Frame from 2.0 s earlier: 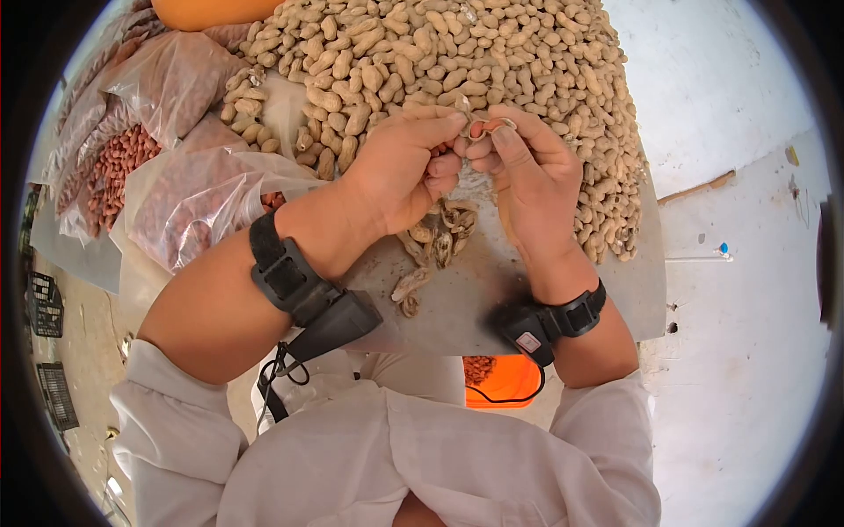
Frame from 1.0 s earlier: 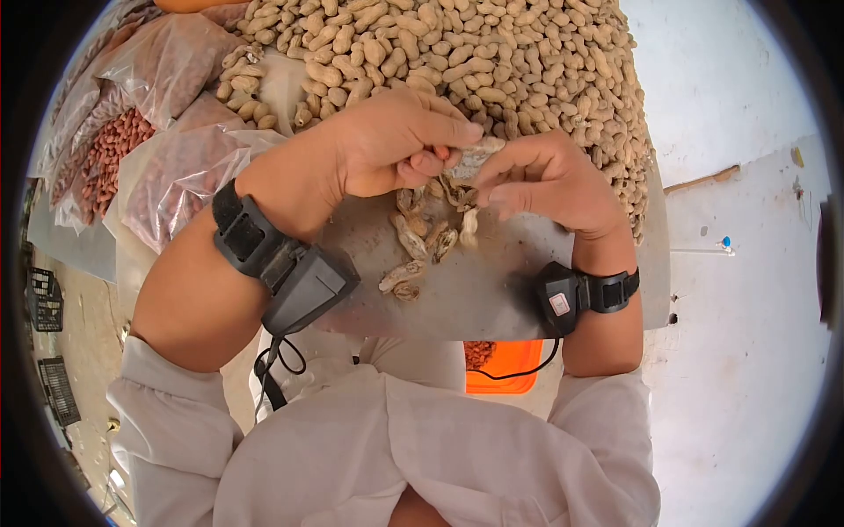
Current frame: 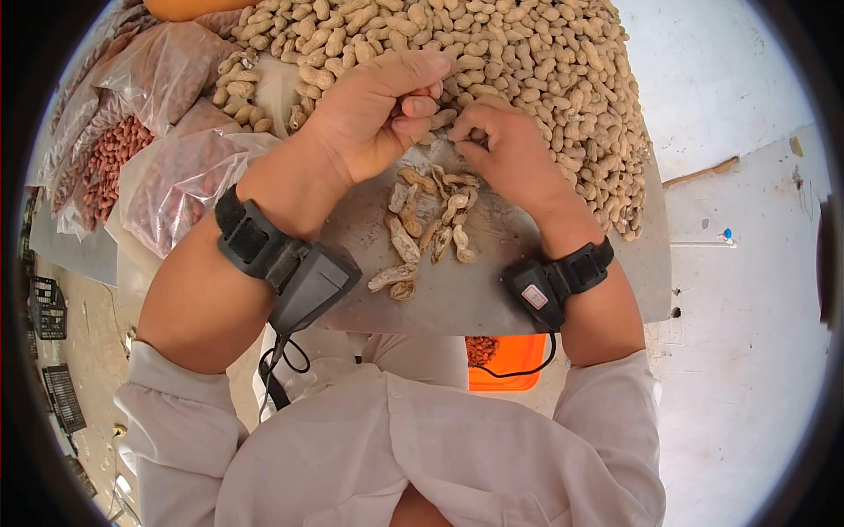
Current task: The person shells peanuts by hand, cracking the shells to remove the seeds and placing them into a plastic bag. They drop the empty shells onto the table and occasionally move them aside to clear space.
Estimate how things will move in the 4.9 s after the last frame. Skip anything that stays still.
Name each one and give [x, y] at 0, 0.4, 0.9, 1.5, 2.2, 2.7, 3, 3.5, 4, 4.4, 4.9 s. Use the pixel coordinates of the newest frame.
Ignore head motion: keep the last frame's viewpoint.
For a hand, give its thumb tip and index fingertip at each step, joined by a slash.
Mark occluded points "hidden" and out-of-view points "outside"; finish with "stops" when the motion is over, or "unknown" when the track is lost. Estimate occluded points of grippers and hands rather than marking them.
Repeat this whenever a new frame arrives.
peanut pod: [475, 136] [483, 103] [479, 110] [481, 119] [490, 108] [482, 119] [484, 120] [488, 123] hidden hidden hidden
handful of red peanut kernels: [424, 98] [423, 97] [437, 109] [439, 113] [444, 116] [447, 118] [452, 116] [461, 143] [336, 188] [269, 220] [256, 236]
left hand: [435, 59]/[453, 62] [471, 103]/[476, 91] [472, 117]/[473, 108] [472, 122]/[473, 122] [469, 92]/[488, 88] [473, 119]/[484, 100] [476, 128]/[484, 124] [484, 96]/[492, 122] [459, 167]/[436, 178] [275, 209]/[268, 197] [247, 199]/[243, 193]
right hand: [469, 143]/[465, 133] [494, 108]/[494, 98] [485, 122]/[483, 107] [490, 129]/[487, 114] [515, 112]/[507, 99] [498, 119]/[476, 107] [522, 113]/[517, 97] [489, 126]/[477, 100] [548, 109]/[534, 94] [536, 116]/[523, 98] [536, 117]/[520, 96]

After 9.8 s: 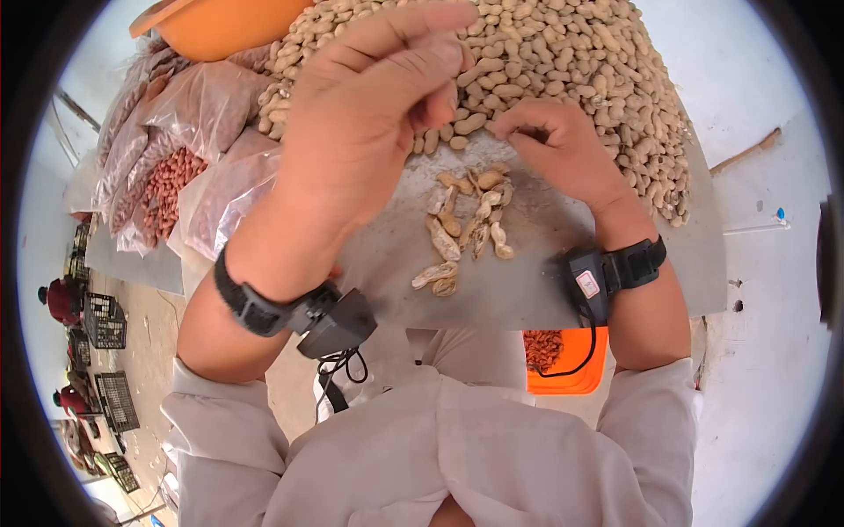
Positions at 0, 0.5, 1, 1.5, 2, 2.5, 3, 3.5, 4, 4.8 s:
bunch of empty peanut shells: [467, 224] [467, 224] [452, 231] [449, 238] [458, 212] [482, 207] [496, 191] [502, 181] [743, 281] hidden
left hand: [436, 54]/[461, 18] [401, 52]/[418, 24] [410, 64]/[426, 41] [399, 57]/[414, 32] [393, 51]/[407, 28] [395, 57]/[412, 33] [394, 58]/[412, 35] [394, 62]/[415, 46] [404, 64]/[424, 49] [429, 70]/[455, 56]
right hand: [516, 136]/[503, 130] [475, 221]/[459, 168] [418, 277]/[412, 192] [410, 289]/[410, 196] [419, 244]/[418, 187] [453, 217]/[445, 202] [470, 203]/[463, 190] [475, 202]/[471, 184] [707, 264]/[710, 250] [639, 353]/[636, 354]

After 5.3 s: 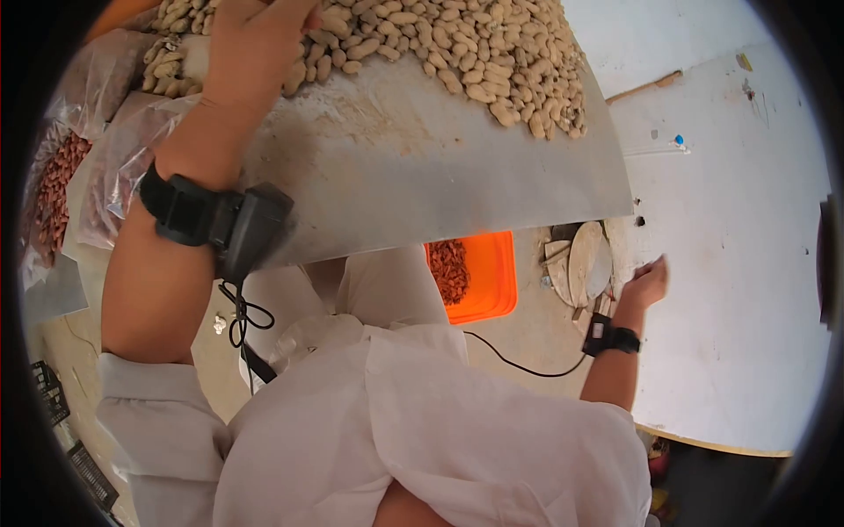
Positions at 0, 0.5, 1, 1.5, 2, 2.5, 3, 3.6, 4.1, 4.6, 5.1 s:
peanut pod: hidden hidden hidden outside outside outside [366, 10] [375, 2] [388, 2] outside [365, 9]
left hand: outside outside outside outside [368, 2]/outside outside [363, 7]/[364, 12] [366, 2]/[373, 8] [365, 2]/outside outside/[364, 2] outside
right hand: [655, 258]/[657, 250] [409, 29]/[398, 13] [371, 66]/[359, 48] [385, 15]/[382, 2] outside [384, 9]/[375, 0] [381, 16]/[375, 25] [387, 5]/[369, 20] outside/[384, 2] outside [386, 17]/[383, 0]

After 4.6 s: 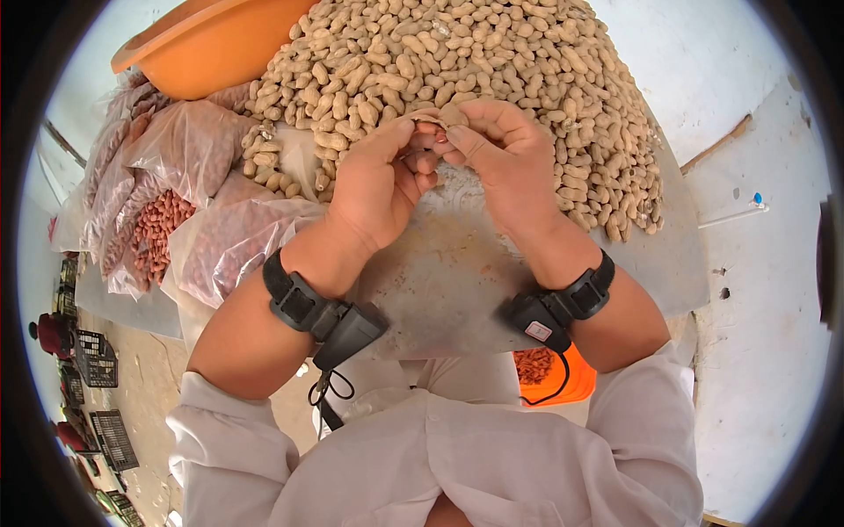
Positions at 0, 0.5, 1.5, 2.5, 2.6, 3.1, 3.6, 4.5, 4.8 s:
peanut pod: [440, 121] [438, 139] [436, 238] stops
peanut pod: hidden hidden [440, 122] [447, 134] [447, 135] [440, 134] [443, 127] [421, 144] [420, 155]
left hand: [404, 123]/[435, 126] [371, 110]/[393, 111] [388, 110]/[407, 107] [457, 145]/[455, 117] [464, 149]/[462, 116] [444, 135]/[452, 131] [432, 126]/[443, 134] [416, 138]/[433, 140] [418, 138]/[437, 140]
right hand: [458, 126]/[454, 117] [454, 149]/[450, 129] [449, 143]/[437, 124] [449, 136]/[435, 134] [448, 139]/[435, 139] [444, 142]/[431, 120] [449, 137]/[439, 117] [442, 152]/[430, 135] [440, 156]/[427, 149]

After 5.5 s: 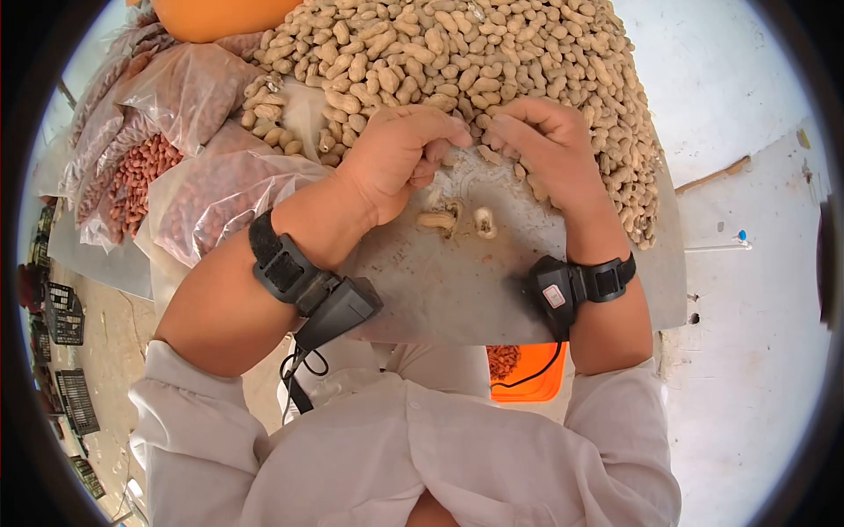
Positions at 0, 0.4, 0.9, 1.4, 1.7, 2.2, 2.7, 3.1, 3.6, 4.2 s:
peanut pod: [489, 154] [487, 150] [470, 119] [470, 123] [479, 118] [465, 107] [457, 122] [465, 131] [445, 209] [445, 209]
peanut pod: hidden hidden hidden hidden hidden hidden hidden [450, 156] [447, 157] [465, 124]
left hand: [455, 119]/[460, 136] [424, 86]/[444, 104] [468, 121]/[472, 122] [465, 126]/[467, 128] [460, 110]/[470, 109] [446, 102]/[465, 117] [447, 111]/[450, 127] [457, 125]/[467, 135] [445, 101]/[462, 118] [444, 104]/[456, 99]
right hand: [497, 129]/[493, 132] [494, 154]/[497, 145] [478, 132]/[475, 117] [475, 136]/[474, 126] [493, 116]/[487, 106] [482, 119]/[481, 108] [470, 136]/[470, 119] [483, 147]/[478, 138] [470, 172]/[463, 168] [474, 132]/[471, 125]

